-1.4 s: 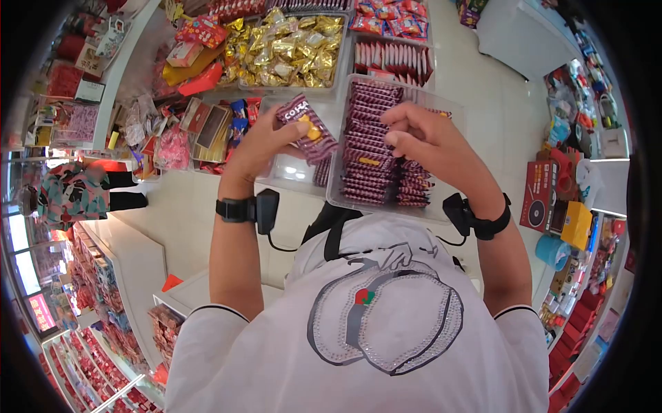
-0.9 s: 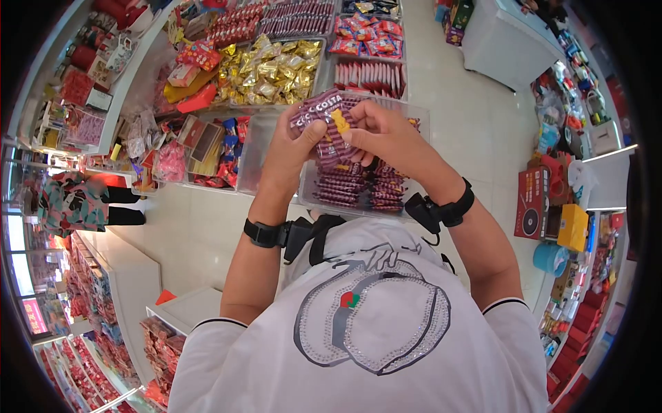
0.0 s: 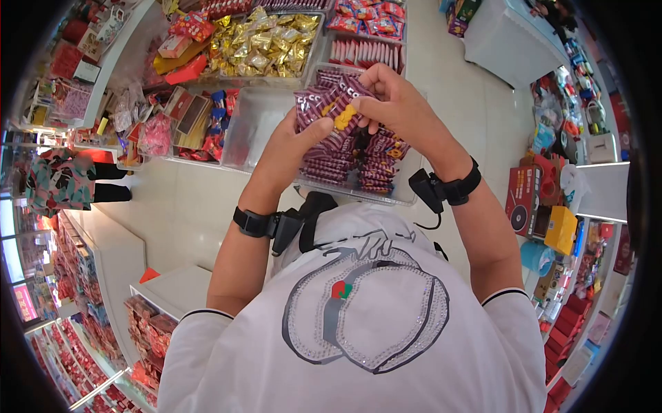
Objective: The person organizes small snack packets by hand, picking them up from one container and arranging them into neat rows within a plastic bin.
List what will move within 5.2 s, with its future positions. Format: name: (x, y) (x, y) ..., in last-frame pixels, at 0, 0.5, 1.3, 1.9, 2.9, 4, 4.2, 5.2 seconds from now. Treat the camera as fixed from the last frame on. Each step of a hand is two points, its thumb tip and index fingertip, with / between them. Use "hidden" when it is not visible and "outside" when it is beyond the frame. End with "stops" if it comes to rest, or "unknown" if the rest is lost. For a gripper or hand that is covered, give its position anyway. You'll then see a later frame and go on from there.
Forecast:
stack of purple Costa packets: (316, 119) (270, 112) (248, 131) (255, 132) (253, 129) (255, 136) (257, 136) (271, 139)
purple Costa snack packet: (348, 109) (324, 139) (324, 143) (321, 145) (321, 145) hidden hidden hidden
purple Costa snack packet: hidden (302, 101) (273, 117) (280, 119) (321, 99) (322, 140) (322, 140) hidden
purple Costa snack packet: hidden hidden hidden hidden hidden (263, 130) (265, 131) (285, 135)
left hand: (330, 117)/(329, 105) (278, 104)/(284, 97) (252, 120)/(257, 116) (260, 121)/(263, 118) (259, 119)/(266, 119) (263, 127)/(267, 124) (265, 128)/(270, 125) (281, 134)/(283, 126)
right hand: (354, 103)/(355, 87) (340, 140)/(345, 132) (337, 145)/(336, 133) (333, 146)/(337, 130) (337, 109)/(343, 108) (341, 146)/(339, 136) (341, 142)/(338, 134) (318, 129)/(322, 119)

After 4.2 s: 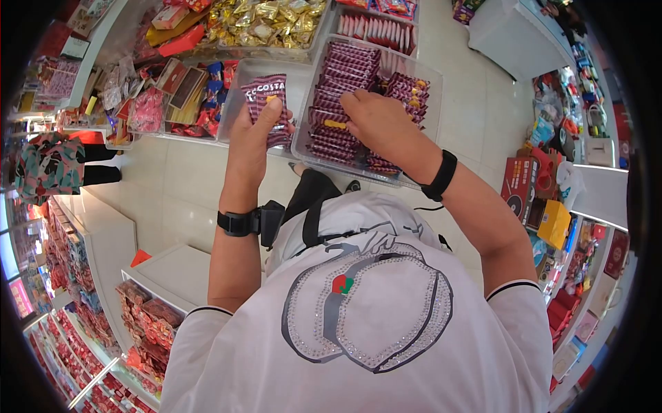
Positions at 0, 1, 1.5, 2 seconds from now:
stack of purple Costa packets: (264, 108) (280, 112) (282, 106) (259, 100)
purple Costa snack packet: (273, 102) (297, 107) (325, 107) (335, 125)
left hand: (275, 99)/(278, 97) (293, 106)/(294, 98) (303, 112)/(296, 99) (278, 95)/(274, 95)
right hand: (354, 119)/(352, 110) (335, 103)/(339, 93) (337, 93)/(337, 85) (353, 124)/(357, 116)

